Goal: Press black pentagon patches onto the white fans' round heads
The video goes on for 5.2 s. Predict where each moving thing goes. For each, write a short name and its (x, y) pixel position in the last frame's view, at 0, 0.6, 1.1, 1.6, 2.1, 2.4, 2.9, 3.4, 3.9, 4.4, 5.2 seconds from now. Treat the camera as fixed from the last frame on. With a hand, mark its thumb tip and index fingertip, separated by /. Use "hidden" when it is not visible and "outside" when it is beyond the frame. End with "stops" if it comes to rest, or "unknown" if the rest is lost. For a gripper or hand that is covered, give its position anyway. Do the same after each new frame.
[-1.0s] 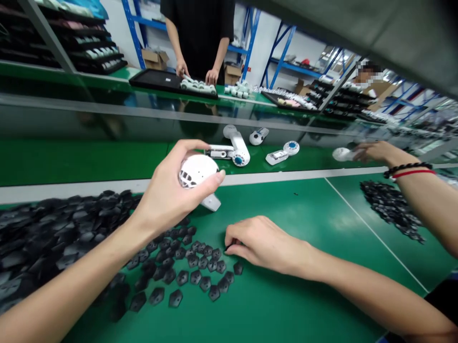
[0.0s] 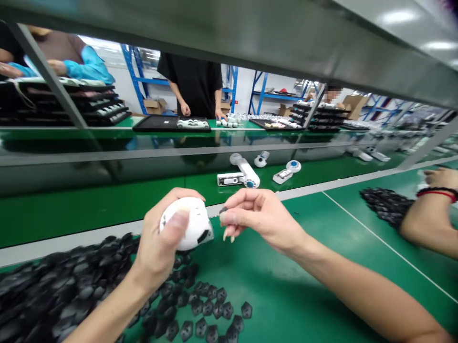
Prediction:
white folding fan with round head: (188, 224) (188, 242) (188, 264) (188, 289) (200, 230) (194, 215) (186, 219) (189, 193) (194, 194) (190, 198) (174, 179)
black pentagon patch: (223, 211) (215, 236) (217, 260) hidden hidden hidden hidden hidden hidden hidden hidden
black pentagon patch: (246, 310) (246, 310) (246, 310) (246, 310) (246, 310) (246, 310) (233, 276) (215, 225) (210, 217) hidden hidden
left hand: (189, 207)/(201, 207) (210, 250)/(213, 223) unknown
right hand: (218, 229)/(223, 213) (215, 253)/(220, 234) (217, 300)/(226, 256) (212, 316)/(227, 255) (217, 248)/(232, 245) (255, 307)/(254, 299) (242, 311)/(252, 322) (212, 232)/(215, 219) (202, 229)/(215, 220) (211, 231)/(206, 223) (236, 300)/(234, 301)

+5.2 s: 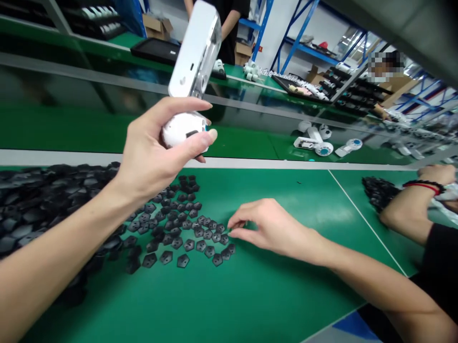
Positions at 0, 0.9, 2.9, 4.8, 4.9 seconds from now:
white folding fan with round head: (190, 100) (190, 101) (239, 130) (279, 178) (279, 178)
left hand: (215, 135)/(208, 109) (189, 119)/(187, 118) (219, 164)/(189, 147) unknown
right hand: (230, 233)/(228, 234) (226, 209)/(223, 200) (190, 175)/(187, 161) (230, 220)/(230, 214) (226, 224)/(226, 218)

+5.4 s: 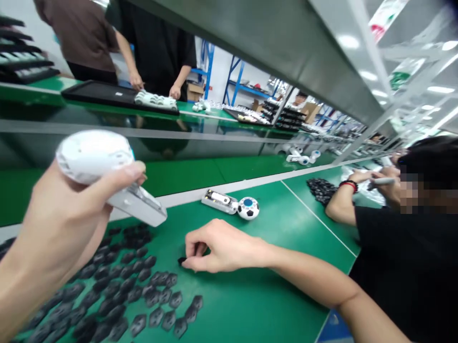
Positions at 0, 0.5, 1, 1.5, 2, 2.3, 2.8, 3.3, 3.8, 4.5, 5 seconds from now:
white folding fan with round head: (107, 173) (147, 200) (139, 203) (124, 205) (128, 211) (122, 214) (117, 216) (118, 222) (111, 214) (98, 216) (82, 223)
black pentagon patch: hidden hidden (175, 278) (182, 224) (161, 199) (155, 202) (150, 210) (147, 207) (144, 203) (146, 202) (145, 207)
black pentagon patch: hidden hidden hidden hidden hidden hidden hidden hidden hidden (154, 287) (143, 306)
left hand: (148, 166)/(127, 153) (178, 193)/(158, 179) (177, 198)/(154, 179) (165, 188)/(153, 176) (158, 191)/(146, 187) (141, 183)/(150, 188) (176, 204)/(149, 192) (173, 210)/(159, 196) (168, 200)/(144, 186) (165, 197)/(141, 184) (147, 185)/(147, 184)
right hand: (186, 267)/(197, 264) (214, 247)/(217, 244) (172, 289)/(173, 275) (176, 234)/(179, 231) (159, 199)/(160, 204) (141, 213)/(166, 206) (139, 217)/(159, 216) (149, 253)/(129, 194) (156, 229)/(166, 217) (157, 290)/(164, 287) (167, 307)/(157, 314)

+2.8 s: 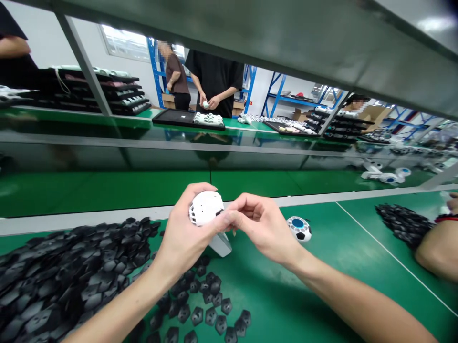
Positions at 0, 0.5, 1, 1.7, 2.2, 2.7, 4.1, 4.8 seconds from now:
white folding fan with round head: (209, 215) (211, 218) (202, 208) (202, 206) (201, 210) (199, 213) (209, 221) (211, 233)
black pentagon patch: (220, 213) (215, 209) (212, 206) (212, 205) (213, 209) (207, 218) (219, 233) hidden
black pentagon patch: hidden hidden hidden (212, 283) (217, 297) (235, 241) (234, 219) (233, 238)
left hand: (238, 211)/(214, 197) (235, 216)/(223, 201) (229, 206)/(212, 191) (228, 203)/(209, 189) (218, 191)/(213, 190) (218, 192)/(214, 203) (218, 199)/(220, 209) (239, 245)/(229, 216)
right hand: (216, 218)/(224, 220) (221, 251)/(204, 197) (220, 230)/(225, 221) (214, 286)/(220, 286) (239, 307)/(227, 309) (240, 236)/(226, 240) (236, 220)/(232, 224) (227, 259)/(239, 239)

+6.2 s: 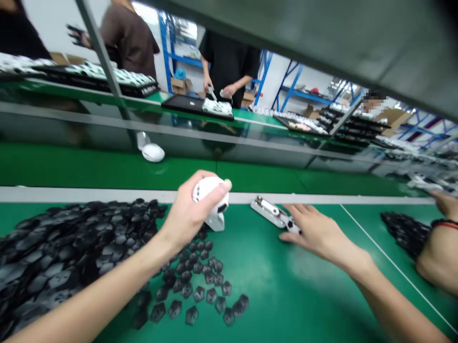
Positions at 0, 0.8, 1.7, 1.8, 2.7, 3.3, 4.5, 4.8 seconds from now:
white folding fan with round head: (278, 215) (113, 163) (160, 165) stops
white folding fan with round head: (212, 198) (235, 242) (209, 199) (208, 199) (206, 166) (206, 166) (217, 178) (194, 156)
black pentagon patch: hidden hidden (214, 244) (213, 245) (234, 186) (224, 191) hidden hidden
left hand: (233, 184)/(220, 190) (265, 276)/(244, 240) (230, 183)/(217, 208) (228, 185)/(217, 208) (226, 197)/(217, 172) (227, 196)/(226, 175) (234, 199)/(230, 194) (212, 168)/(204, 160)
right hand: (286, 234)/(282, 211) (117, 153)/(129, 162) (216, 249)/(213, 242) (215, 251)/(214, 245) (233, 188)/(241, 188) (218, 193)/(231, 195) (214, 218)/(210, 172) (218, 246)/(223, 241)

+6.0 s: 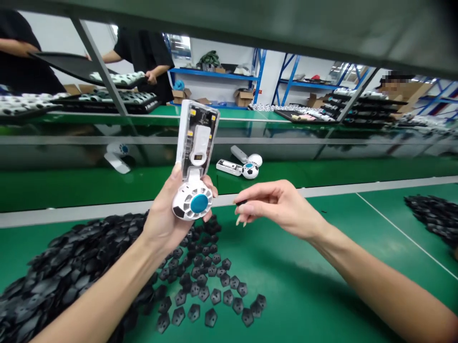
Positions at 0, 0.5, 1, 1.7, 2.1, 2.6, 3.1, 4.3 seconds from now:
white folding fan with round head: (194, 173) (230, 187) (233, 187) (244, 205) (246, 203) (174, 158) (184, 155) (241, 266)
black pentagon patch: hidden hidden hidden hidden hidden (229, 265) hidden (234, 236)
left hand: (189, 163)/(201, 167) (221, 199)/(218, 173) (230, 204)/(221, 172) (242, 216)/(244, 194) (246, 213)/(238, 189) (172, 143)/(185, 155) (213, 188)/(191, 160) (228, 227)/(238, 224)
right hand: (237, 206)/(233, 205) (235, 208)/(239, 208) (229, 205)/(239, 212) (226, 234)/(224, 232) (215, 229)/(220, 209) (236, 267)/(231, 261) (232, 237)/(230, 245) (229, 248)/(239, 233)

